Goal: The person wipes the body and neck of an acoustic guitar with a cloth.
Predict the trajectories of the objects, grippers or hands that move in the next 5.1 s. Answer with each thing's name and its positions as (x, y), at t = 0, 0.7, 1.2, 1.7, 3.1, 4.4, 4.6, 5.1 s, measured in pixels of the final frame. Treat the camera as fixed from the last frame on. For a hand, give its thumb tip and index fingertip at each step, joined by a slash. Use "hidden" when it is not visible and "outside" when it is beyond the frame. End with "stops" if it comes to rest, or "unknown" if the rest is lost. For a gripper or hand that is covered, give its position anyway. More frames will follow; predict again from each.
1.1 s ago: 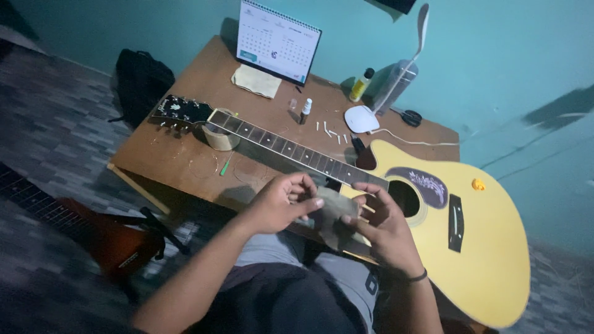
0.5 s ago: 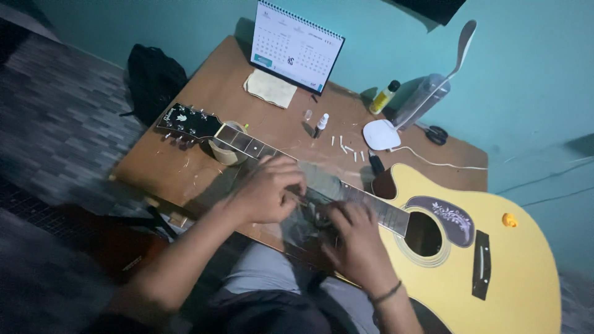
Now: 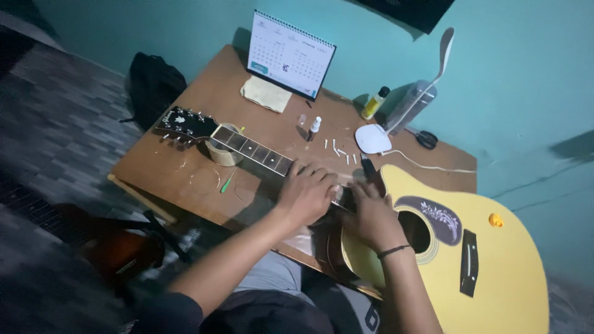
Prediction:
small grey cloth pad: (320, 179) (314, 177) (305, 176) (308, 175) (303, 183) (304, 172) (298, 175) (297, 172)
left hand: (338, 188)/(335, 179) (336, 191)/(331, 170) (333, 226)/(327, 181) (341, 219)/(327, 176) (337, 224)/(324, 183) (336, 205)/(326, 171) (324, 227)/(314, 182) (328, 214)/(318, 171)

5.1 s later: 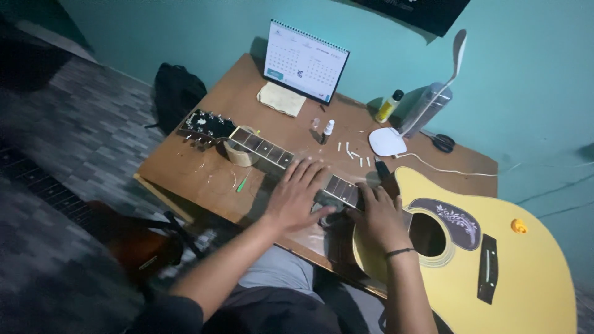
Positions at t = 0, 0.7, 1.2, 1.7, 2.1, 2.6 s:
small grey cloth pad: (309, 170) (301, 167) (298, 168) (290, 161) (287, 159) (282, 159)
left hand: (338, 211)/(329, 169) (325, 218)/(315, 174) (332, 214)/(318, 165) (325, 206)/(313, 159) (321, 193)/(307, 153) (310, 196)/(301, 154)

